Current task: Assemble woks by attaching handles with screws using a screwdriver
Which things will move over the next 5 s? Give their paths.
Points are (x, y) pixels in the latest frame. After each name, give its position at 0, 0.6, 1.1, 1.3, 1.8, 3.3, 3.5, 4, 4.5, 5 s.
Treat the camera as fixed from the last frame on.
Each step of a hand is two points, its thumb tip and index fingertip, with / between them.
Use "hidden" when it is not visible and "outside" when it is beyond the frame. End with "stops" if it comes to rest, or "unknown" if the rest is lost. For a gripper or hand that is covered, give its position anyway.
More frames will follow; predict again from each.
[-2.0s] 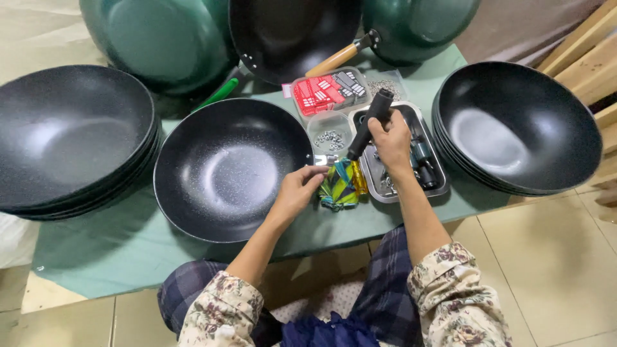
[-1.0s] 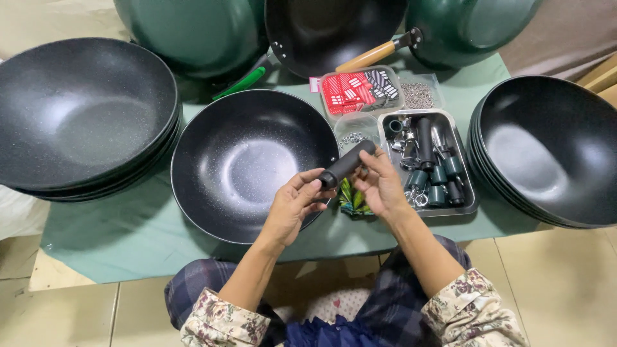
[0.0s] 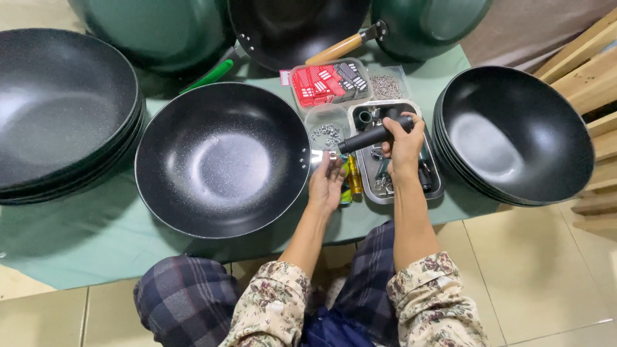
black cylindrical handle grip: (377, 135) (377, 137) (370, 142) (371, 143) (370, 146) (372, 147) (376, 144) (372, 145) (365, 148) (365, 147)
right hand: (387, 118)/(404, 114) (392, 121)/(396, 126) (382, 128)/(394, 130) (382, 129)/(395, 132) (385, 130)/(397, 134) (385, 130)/(386, 138) (387, 129)/(384, 141) (383, 130)/(383, 143) (377, 134)/(383, 142) (377, 132)/(382, 140)

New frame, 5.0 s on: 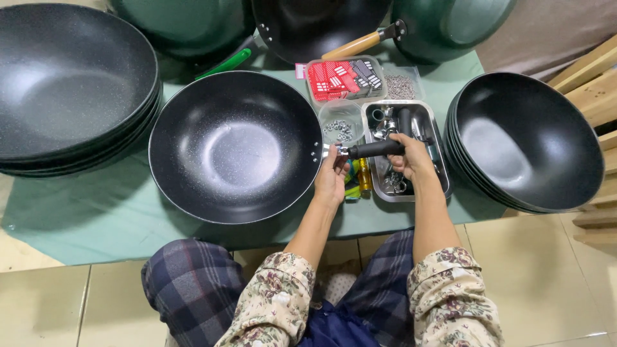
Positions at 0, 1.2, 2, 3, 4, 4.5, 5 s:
left hand: (333, 143)/(338, 147) (333, 144)/(339, 146) (332, 142)/(337, 149) (332, 140)/(333, 150) (322, 142)/(327, 142) (322, 141)/(328, 145) (344, 164)/(342, 163)
right hand: (391, 134)/(395, 143) (395, 131)/(400, 136) (394, 133)/(398, 144) (394, 151)/(394, 144) (386, 145)/(382, 139) (381, 139)/(378, 141) (374, 142)/(375, 142)

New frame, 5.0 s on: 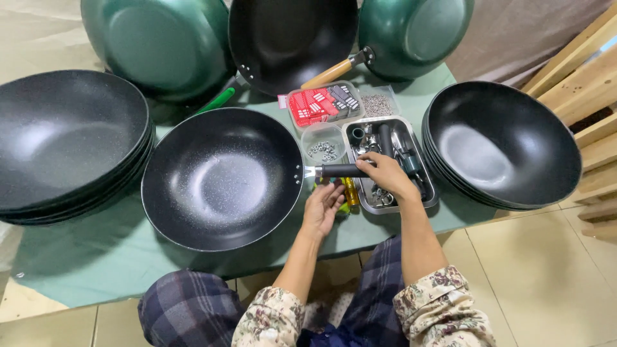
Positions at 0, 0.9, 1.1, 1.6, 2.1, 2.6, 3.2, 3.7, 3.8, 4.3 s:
long eye bolt with dark green end cap: hidden hidden hidden hidden hidden (376, 179) (434, 181) (386, 173) (387, 174) (432, 172)
left hand: (332, 183)/(330, 182) (386, 217)/(395, 210) (381, 201)/(387, 190) (373, 192)/(373, 191) (366, 188)/(361, 177) (360, 196)/(359, 183) (387, 200)/(391, 193) (373, 160)/(374, 150) (373, 158)/(375, 148) (365, 188)/(362, 193)
right hand: (355, 160)/(358, 160) (407, 171)/(403, 166) (402, 182)/(399, 181) (373, 192)/(368, 177) (369, 183)/(365, 175) (379, 184)/(371, 180) (442, 202)/(433, 188) (403, 185)/(400, 173) (402, 180)/(397, 172) (456, 177)/(448, 174)

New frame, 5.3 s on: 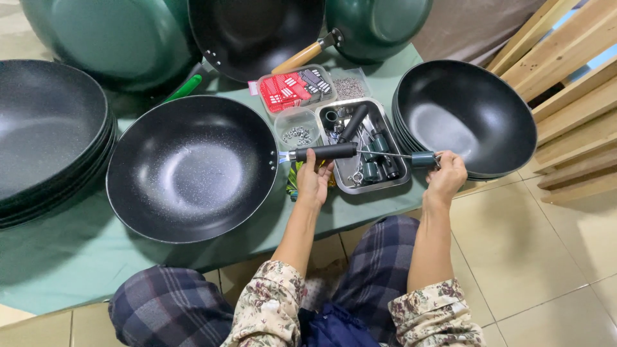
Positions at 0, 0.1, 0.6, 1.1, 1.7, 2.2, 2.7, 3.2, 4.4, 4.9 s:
black speckled wok with metal bracket: (192, 169) (192, 168) (191, 161) stops
long eye bolt with dark green end cap: (420, 159) (416, 157) (369, 151) (365, 151) stops
right hand: (445, 153)/(437, 155) (441, 152)/(433, 153) (407, 140)/(397, 142) (382, 143)/(376, 144) (382, 141)/(376, 143) (380, 139)/(377, 139) (380, 139)/(375, 142) (380, 138)/(375, 142) (376, 142)/(372, 144) (374, 141)/(370, 142)

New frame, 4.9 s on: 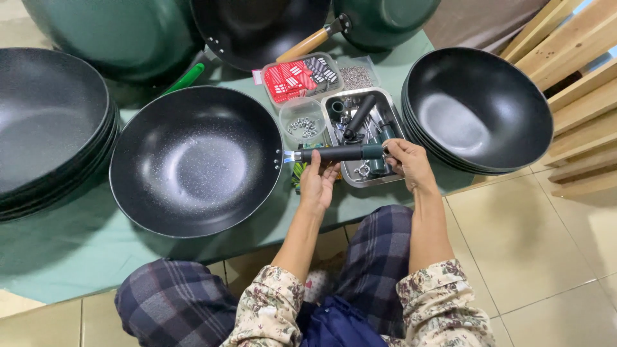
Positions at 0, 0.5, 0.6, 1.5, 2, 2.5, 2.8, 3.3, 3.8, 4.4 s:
left hand: (314, 150)/(321, 159) (315, 148)/(321, 159) (314, 148)/(319, 159) (346, 144)/(349, 154) stops
right hand: (388, 142)/(383, 143) (386, 157)/(382, 143) (388, 155)/(383, 140) (383, 145)/(382, 144) (382, 149)/(382, 136) (385, 137)/(385, 139) (386, 142)/(380, 138) (383, 140)/(383, 134) (383, 144)/(379, 136) (383, 136)/(380, 151)

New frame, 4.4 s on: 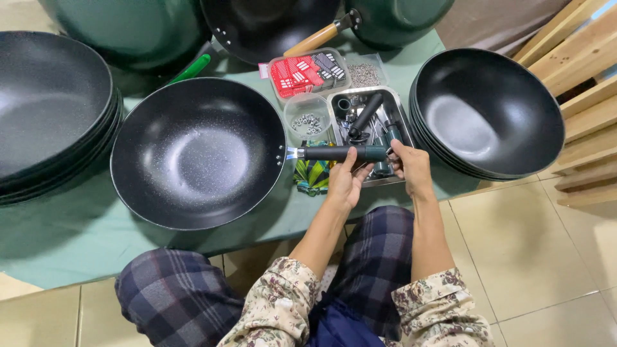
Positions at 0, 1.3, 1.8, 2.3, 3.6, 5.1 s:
right hand: (394, 139)/(390, 155) (392, 155)/(390, 142) (390, 140)/(386, 155) (389, 151)/(389, 142) (388, 150)/(387, 150) (388, 141)/(387, 157)

